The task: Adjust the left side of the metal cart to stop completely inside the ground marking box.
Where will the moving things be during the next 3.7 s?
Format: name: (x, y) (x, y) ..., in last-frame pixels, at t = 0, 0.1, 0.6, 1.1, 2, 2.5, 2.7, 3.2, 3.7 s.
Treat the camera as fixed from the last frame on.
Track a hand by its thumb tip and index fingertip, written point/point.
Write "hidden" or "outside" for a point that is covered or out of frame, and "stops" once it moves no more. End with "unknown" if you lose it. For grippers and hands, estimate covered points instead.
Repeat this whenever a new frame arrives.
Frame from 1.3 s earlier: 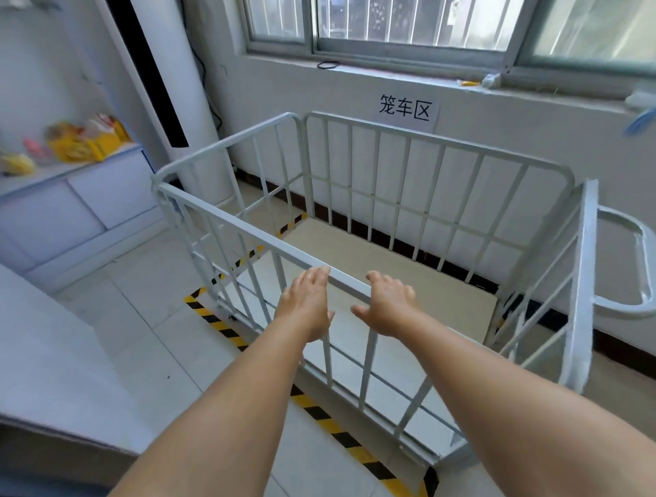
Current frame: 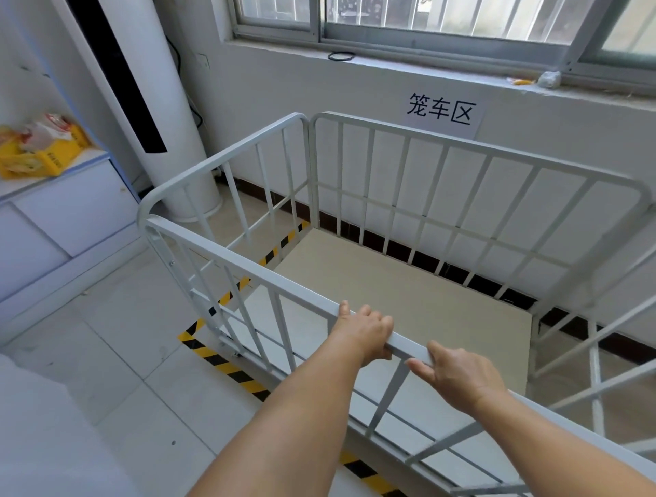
white metal cage cart: (395, 302) (387, 300) (363, 291) (353, 293) (319, 266) (312, 258) (309, 258) (328, 273) (356, 293)
left hand: (391, 346)/(381, 325) (379, 343)/(369, 321) (345, 327)/(337, 309) (339, 316)/(330, 293) (246, 258)/(206, 261) (244, 252)/(205, 250) (245, 252)/(205, 251) (274, 253)/(230, 255) (370, 292)/(328, 272)
right hand: (407, 355)/(434, 364) (393, 350)/(420, 360) (356, 333)/(384, 344) (350, 331)/(377, 341) (275, 289)/(295, 294) (272, 280)/(291, 284) (270, 279)/(290, 282) (287, 298)/(311, 263) (382, 343)/(423, 299)

